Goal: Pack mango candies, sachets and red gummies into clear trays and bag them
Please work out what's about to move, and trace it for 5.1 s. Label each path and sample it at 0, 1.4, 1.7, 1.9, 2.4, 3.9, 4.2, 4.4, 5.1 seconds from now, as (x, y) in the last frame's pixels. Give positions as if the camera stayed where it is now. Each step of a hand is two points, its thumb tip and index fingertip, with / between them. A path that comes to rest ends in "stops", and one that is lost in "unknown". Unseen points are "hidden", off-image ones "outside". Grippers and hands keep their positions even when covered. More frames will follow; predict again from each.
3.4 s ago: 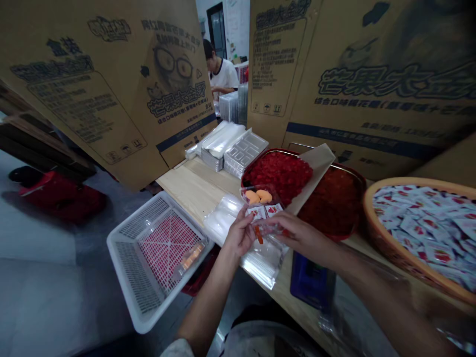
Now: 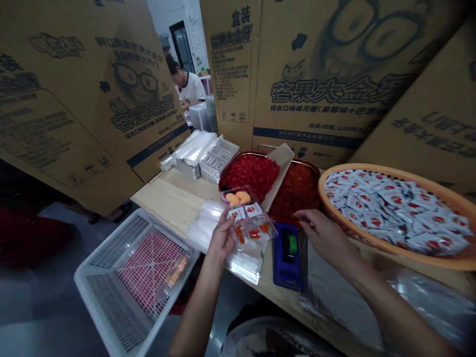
clear compartment tray with orange gummies: (246, 216) (246, 220) (249, 222) (249, 226) (251, 228) (350, 239) (360, 231) (367, 226) (344, 191)
clear plastic tray lid: (335, 293) (335, 283) (327, 269) (255, 229) (253, 229) (365, 245) (379, 237) (389, 232) (369, 194)
clear plastic bag: (225, 243) (225, 243) (225, 243) (225, 243) (225, 243) (260, 233) (281, 250) (286, 264) (303, 267)
orange gummy: (254, 234) (254, 238) (255, 242) (257, 244) (257, 246) hidden hidden hidden hidden
orange gummy: (265, 228) (265, 233) (266, 237) (267, 239) (268, 240) hidden hidden hidden hidden
left hand: (235, 217)/(231, 205) (236, 219)/(232, 205) (236, 220)/(234, 207) (228, 213)/(239, 208) (239, 225)/(235, 208) (253, 226)/(248, 214) (261, 211)/(261, 209) (276, 223)/(269, 225) (284, 238)/(270, 229)
right hand: (300, 221)/(291, 219) (328, 230)/(324, 241) (298, 199)/(297, 214) (236, 188)/(241, 194) (232, 191)/(235, 191) (368, 226)/(363, 219) unknown

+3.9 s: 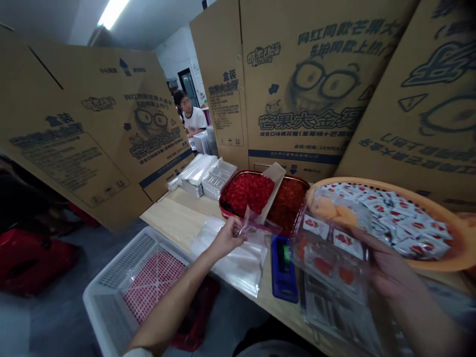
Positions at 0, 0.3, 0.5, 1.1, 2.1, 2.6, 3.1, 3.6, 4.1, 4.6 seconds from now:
clear compartment tray with orange gummies: (331, 244) (340, 237) (345, 232) (322, 202) (321, 201) (327, 203) (320, 206) (310, 221) (292, 228) (286, 242)
clear plastic tray lid: (331, 244) (341, 237) (348, 232) (327, 201) (327, 200) (334, 202) (329, 205) (316, 221) (296, 228) (287, 242)
clear plastic bag: (249, 238) (265, 252) (268, 263) (276, 263) (279, 266) (281, 266) (285, 269) (281, 277) (268, 294) (271, 298)
left hand: (248, 237)/(244, 226) (254, 222)/(256, 221) (267, 233)/(264, 236) (274, 245)/(264, 238) (273, 246)/(265, 249) (277, 248)/(267, 250) (277, 249)/(269, 249) (267, 239)/(265, 242) (270, 232)/(273, 238) (266, 229)/(267, 231)

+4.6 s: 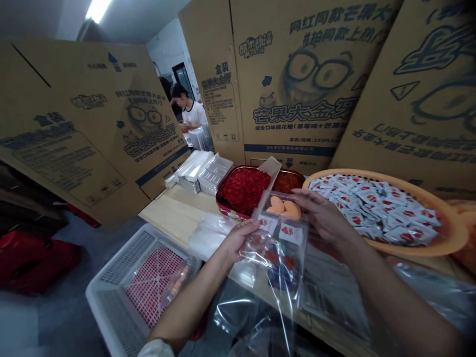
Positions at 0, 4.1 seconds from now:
left hand: (260, 223)/(261, 224) outside

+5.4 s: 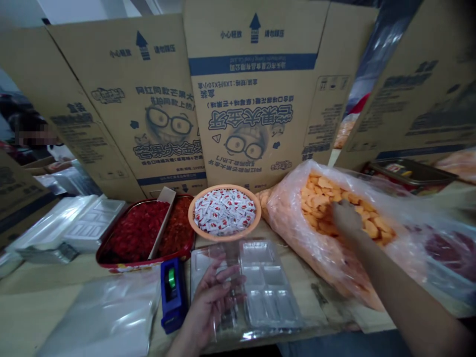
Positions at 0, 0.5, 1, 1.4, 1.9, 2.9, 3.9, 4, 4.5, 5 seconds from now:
clear compartment tray: (225, 288) (229, 287) (227, 291) (224, 279) (214, 282) (176, 273) (161, 271) (164, 266) (164, 270) (160, 269)
orange mango candy: hidden (249, 234) (227, 256) (227, 250) (216, 248) (167, 251) (152, 248) (155, 245) (157, 247) (149, 249)
orange mango candy: hidden hidden hidden hidden hidden (183, 244) (164, 243) (167, 240) (168, 242) (161, 243)
white and red sachet: hidden hidden hidden hidden hidden hidden (202, 217) (186, 228) (159, 267) (153, 268)
left hand: (231, 282)/(223, 254) (232, 292)/(227, 255) (228, 300)/(223, 256) (221, 286)/(218, 254) (211, 284)/(207, 251) (172, 281)/(168, 255) (157, 281)/(155, 251) (159, 280)/(158, 248) (159, 286)/(159, 249) (153, 287)/(153, 253)
right hand: (338, 208)/(333, 208) (257, 229)/(255, 225) (220, 249)/(220, 246) (317, 198)/(317, 199) (324, 205)/(326, 212) (187, 237)/(194, 238) (198, 213)/(210, 216) (182, 228)/(194, 228) (179, 235)/(177, 237) (216, 224)/(215, 224)

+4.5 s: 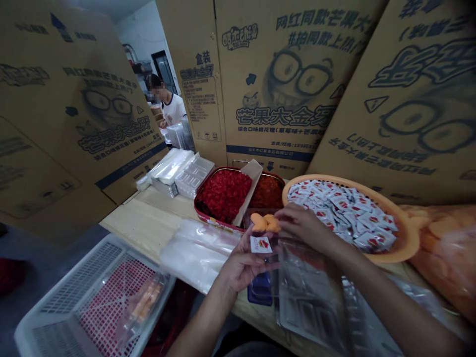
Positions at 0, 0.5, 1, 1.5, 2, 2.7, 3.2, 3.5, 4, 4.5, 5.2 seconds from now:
clear compartment tray: (266, 250) (261, 247) (260, 248) (235, 242) (191, 243) (191, 234) (192, 231) (191, 233) (187, 232) (187, 230) (193, 227)
orange mango candy: (258, 222) (250, 220) (249, 220) (223, 219) (174, 227) (173, 222) (177, 220) (176, 220) (169, 221) (169, 220) (176, 217)
orange mango candy: (272, 223) (264, 220) (261, 219) (235, 218) (186, 222) (184, 216) (187, 215) (186, 215) (179, 215) (179, 214) (186, 211)
white and red sachet: (260, 244) (254, 242) (251, 241) (226, 241) (179, 246) (180, 237) (185, 231) (184, 233) (177, 234) (177, 232) (184, 228)
white and red sachet: hidden (311, 220) (273, 237) (246, 236) (197, 234) (197, 226) (200, 223) (197, 223) (192, 223) (192, 222) (198, 219)
red gummy: hidden hidden hidden hidden hidden hidden (193, 248) (187, 249) (181, 250) (181, 248) (187, 244)
left hand: (263, 265)/(258, 225) (256, 262)/(252, 226) (253, 262)/(248, 222) (227, 259)/(225, 225) (182, 259)/(175, 234) (184, 249)/(175, 226) (181, 236)/(179, 222) (180, 238)/(177, 224) (174, 239)/(169, 225) (175, 237)/(170, 223) (181, 233)/(176, 220)
right hand: (281, 219)/(275, 219) (313, 220)/(310, 220) (270, 239)/(261, 233) (259, 211)/(258, 213) (224, 204)/(220, 202) (217, 201)/(216, 202) (192, 252)/(187, 256) (188, 233)/(183, 234) (207, 212)/(204, 217) (208, 206)/(209, 206) (220, 196)/(222, 195)

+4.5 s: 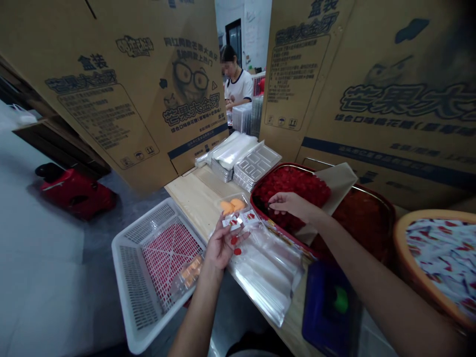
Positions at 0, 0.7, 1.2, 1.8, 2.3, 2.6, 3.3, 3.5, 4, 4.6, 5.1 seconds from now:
clear compartment tray: (243, 224) (250, 224) (250, 224) (252, 224) (255, 225) (254, 226) (263, 228) (268, 231) (287, 243) (286, 253) (297, 264)
orange mango candy: (227, 207) (234, 206) (234, 207) (237, 205) (240, 206) (238, 207) (246, 208) (252, 209) (271, 216) (267, 224) (282, 233)
orange mango candy: (237, 204) (245, 203) (246, 204) (249, 204) (251, 205) (250, 205) (259, 206) (264, 209) (287, 217) (284, 226) (300, 236)
white and red sachet: (233, 222) (240, 220) (240, 221) (243, 220) (246, 221) (244, 222) (251, 224) (257, 226) (276, 237) (271, 246) (283, 256)
white and red sachet: (250, 217) (257, 217) (257, 218) (260, 218) (264, 218) (262, 218) (271, 221) (278, 224) (300, 237) (298, 247) (311, 261)
red gummy: (237, 251) (244, 250) (245, 250) (248, 249) (250, 252) (249, 252) (255, 255) (260, 258) (277, 274) (272, 284) (280, 296)
red gummy: (234, 240) (240, 239) (241, 239) (245, 239) (247, 240) (245, 240) (252, 242) (257, 245) (275, 259) (269, 268) (279, 280)
red gummy: hidden hidden hidden (262, 233) (261, 241) (260, 241) (268, 244) (274, 249) (294, 266) (290, 275) (299, 290)
red gummy: hidden hidden hidden hidden hidden hidden (307, 201) (312, 212) (317, 277) (309, 282) (320, 299)
left hand: (231, 227)/(226, 210) (238, 226)/(232, 209) (238, 227)/(233, 210) (243, 225)/(238, 208) (245, 227)/(239, 209) (243, 227)/(237, 209) (250, 229)/(245, 211) (256, 231)/(251, 212) (275, 243)/(271, 220) (271, 251)/(265, 227) (281, 263)/(275, 236)
right hand: (270, 205)/(270, 205) (286, 198)/(288, 197) (282, 197)/(277, 197) (267, 234)/(263, 237) (275, 208)/(270, 208) (293, 207)/(290, 199) (308, 197)/(305, 191) (317, 209)/(308, 202) (314, 264)/(306, 258) (332, 215)/(319, 202) (394, 310)/(380, 289)

